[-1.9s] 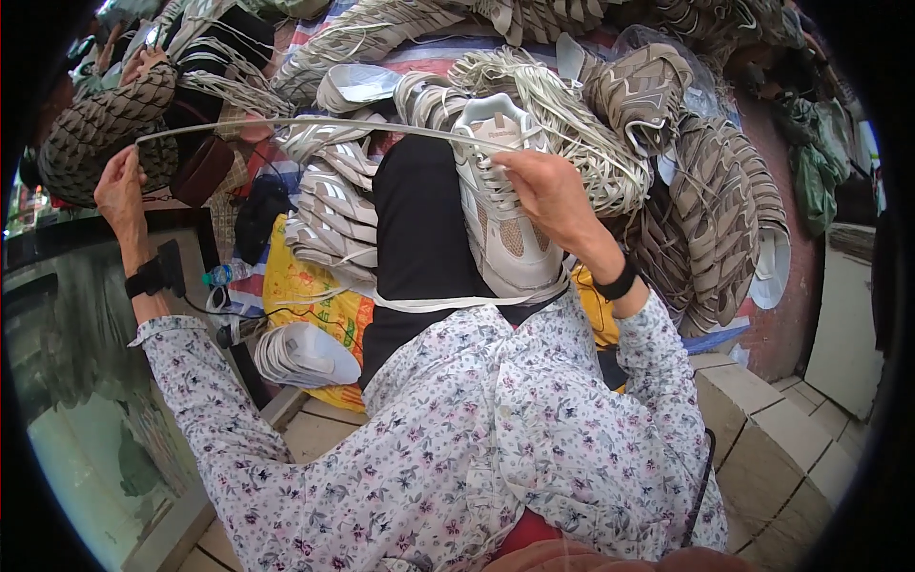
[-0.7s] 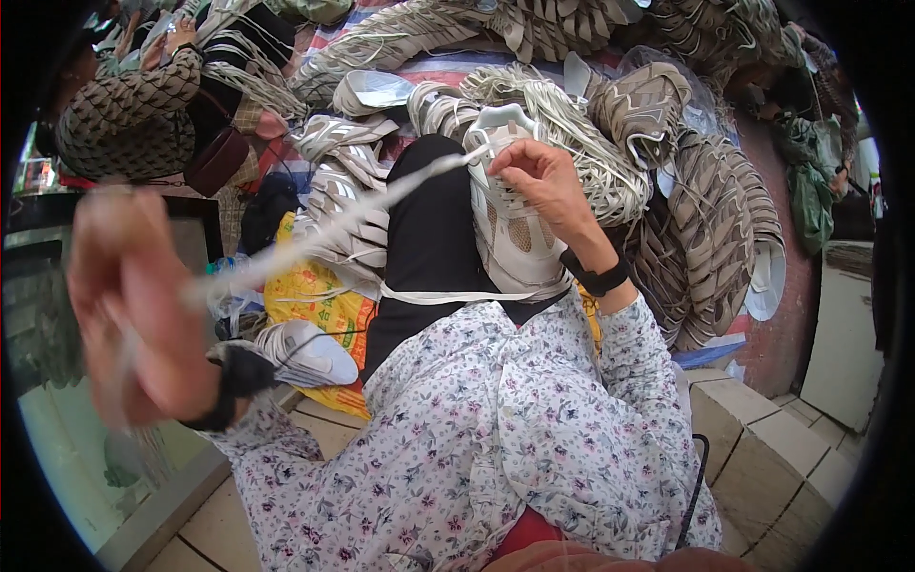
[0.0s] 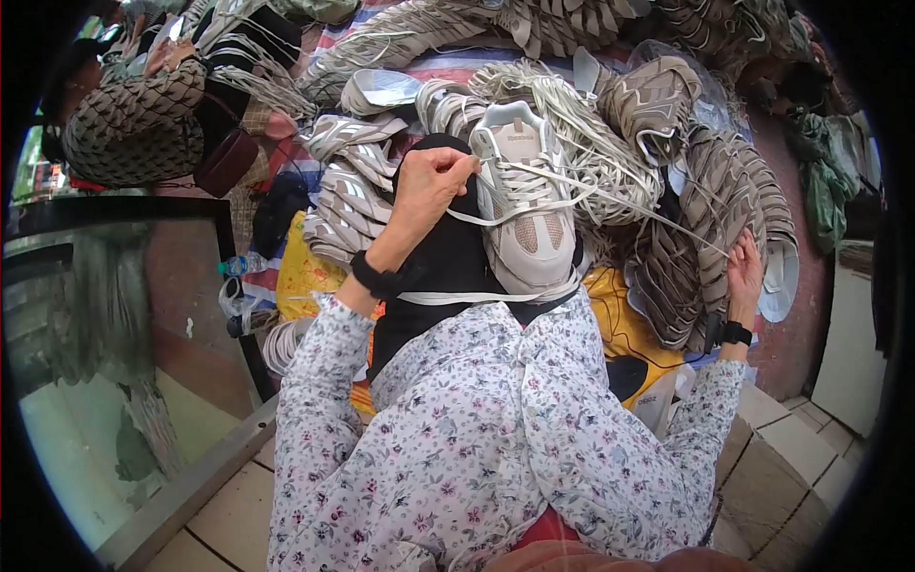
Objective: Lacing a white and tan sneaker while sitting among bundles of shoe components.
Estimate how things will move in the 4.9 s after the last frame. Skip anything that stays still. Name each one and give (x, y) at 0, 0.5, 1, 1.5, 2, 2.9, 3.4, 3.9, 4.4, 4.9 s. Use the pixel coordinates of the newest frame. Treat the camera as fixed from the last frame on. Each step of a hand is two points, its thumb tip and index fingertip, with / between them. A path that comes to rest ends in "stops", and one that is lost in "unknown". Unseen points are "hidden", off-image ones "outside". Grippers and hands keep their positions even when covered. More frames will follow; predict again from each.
white shoelace: (569, 186) (561, 205) (531, 198) (533, 197) (521, 202) (520, 201) (518, 203) (529, 152) (542, 146) (542, 143)
left hand: (475, 158)/(478, 171) (476, 155)/(473, 167) (482, 158)/(471, 165) (485, 158)/(472, 164) (483, 159)/(473, 166) (480, 154)/(469, 158) (481, 161)/(474, 173) (467, 184)/(477, 184) (474, 185)/(469, 177) (478, 176)/(478, 173)
right hand: (747, 237)/(744, 225) (675, 204)/(671, 202) (572, 163)/(567, 157) (554, 157)/(550, 150) (509, 157)/(504, 149) (502, 166)/(494, 156) (502, 161)/(495, 156) (630, 103)/(632, 106) (654, 119)/(655, 122) (681, 108)/(670, 102)

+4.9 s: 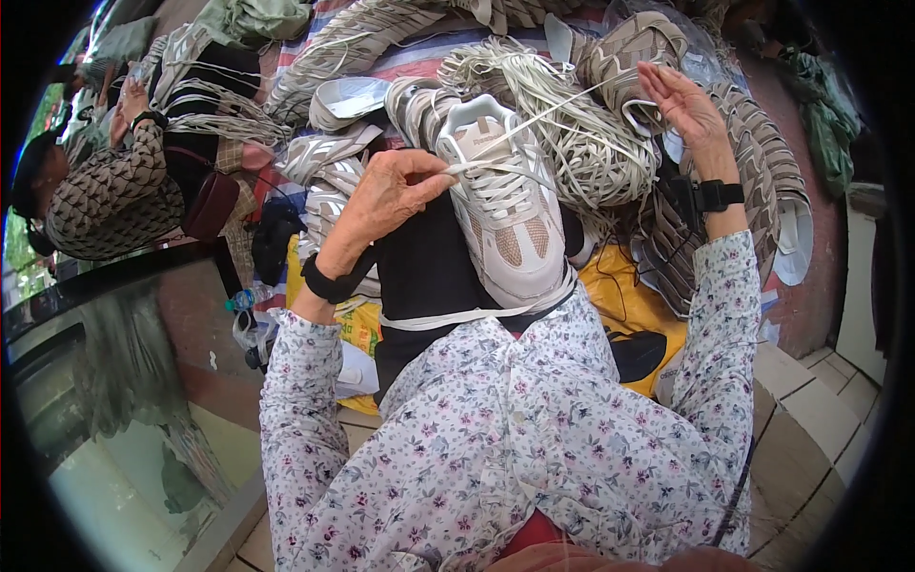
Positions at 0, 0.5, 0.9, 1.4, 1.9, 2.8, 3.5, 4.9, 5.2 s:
white shoelace: (512, 134) (518, 128) (557, 99) (521, 170) (510, 175) (431, 139) (384, 160) (329, 104) (370, 86)
left hand: (446, 185)/(448, 180) (454, 174)/(457, 172) (453, 162)/(469, 158) (504, 148)/(505, 146) (505, 152)/(504, 148) (300, 165)/(301, 161) (212, 215)/(213, 212) (130, 128)/(143, 83) (126, 110)/(140, 73)
right hand: (663, 69)/(650, 64) (677, 52)/(661, 48) (721, 12)/(707, 5) (549, 148)/(545, 142) (528, 167)/(533, 159) (535, 155)/(525, 150) (531, 146)/(521, 142) (482, 147)/(469, 138) (478, 146)/(470, 136)

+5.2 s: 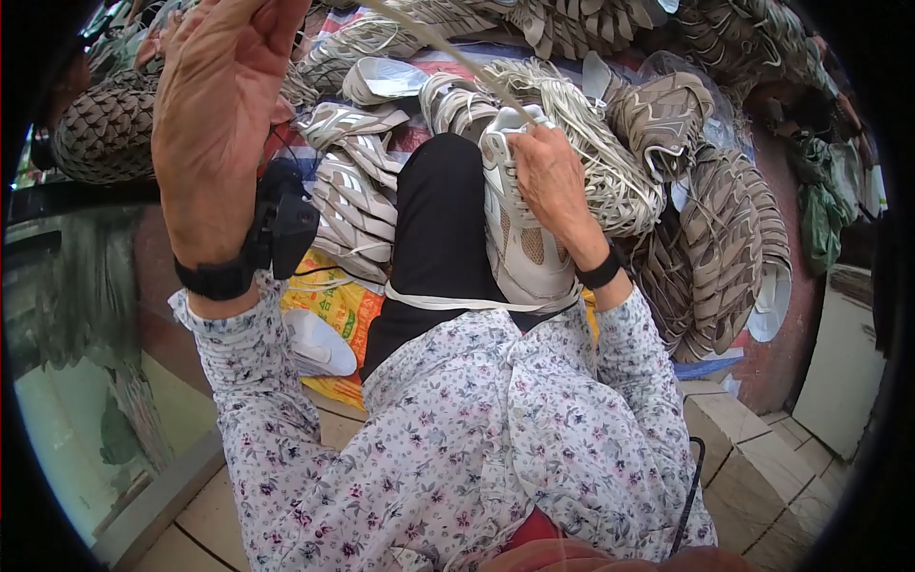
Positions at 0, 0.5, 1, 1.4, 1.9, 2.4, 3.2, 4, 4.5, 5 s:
white shoelace: (465, 63) (444, 183) (423, 200) (421, 197) (423, 202) (418, 188) (566, 191) (533, 202) (534, 192) (528, 193)
left hand: outside (327, 129)/(378, 140) (296, 243)/(335, 244) (301, 204)/(332, 221) (283, 231)/(316, 244) (275, 209)/(305, 223) (487, 154)/(482, 165) (487, 150)/(485, 170) (493, 150)/(484, 154) (489, 152)/(480, 161)
right hand: (519, 151)/(513, 140) (510, 156)/(510, 149) (507, 160)/(499, 153) (502, 170)/(494, 163) (509, 186)/(506, 161) (507, 168)/(513, 167) (727, 239)/(722, 231) (602, 175)/(596, 168) (568, 156)/(563, 152) (553, 148)/(553, 143)

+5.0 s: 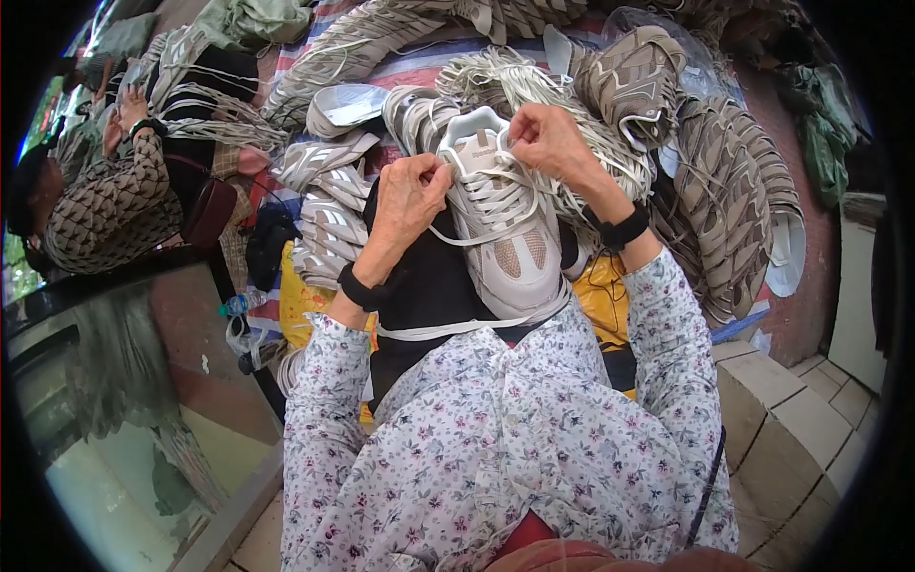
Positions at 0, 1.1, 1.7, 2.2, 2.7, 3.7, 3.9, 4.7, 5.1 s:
white shoelace: (497, 200) (499, 145) (495, 143) (496, 143) (512, 122) (495, 187) (493, 188) (438, 152) (431, 156)
left hand: (447, 169)/(442, 179) (450, 178)/(457, 175) (450, 203)/(444, 195) (447, 175)/(444, 164) (459, 163)/(457, 174) (504, 160)/(504, 156) (502, 156)/(500, 155) (314, 169)/(311, 168) (309, 204)/(307, 202)
right hand: (515, 147)/(513, 141) (573, 67)/(576, 72) (594, 80)/(577, 82) (598, 82)/(580, 82) (637, 29)/(618, 24) (514, 174)/(511, 165) (514, 165)/(514, 159) (525, 135)/(522, 134) (527, 167)/(523, 157)

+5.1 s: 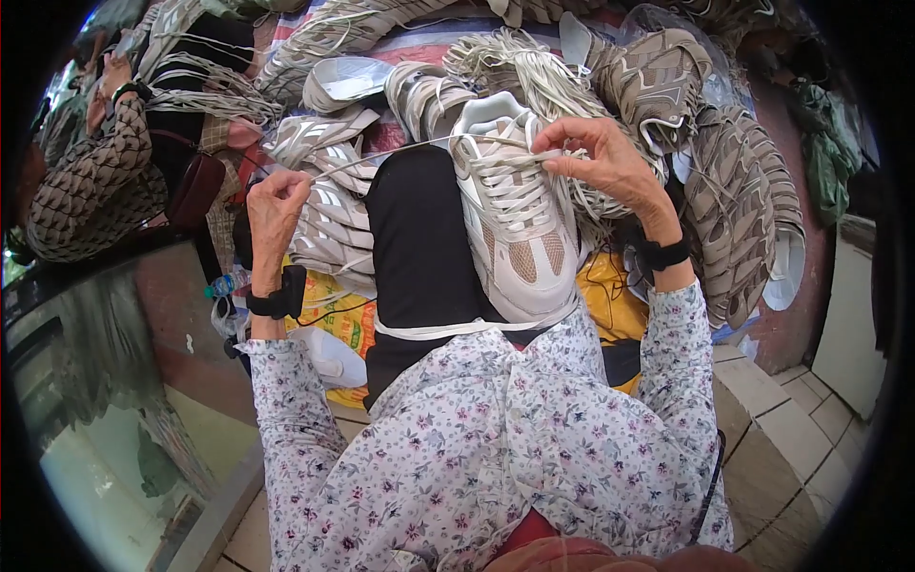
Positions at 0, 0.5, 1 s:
right hand: (547, 160)/(542, 149) (542, 134)/(535, 125) (541, 169)/(548, 160)

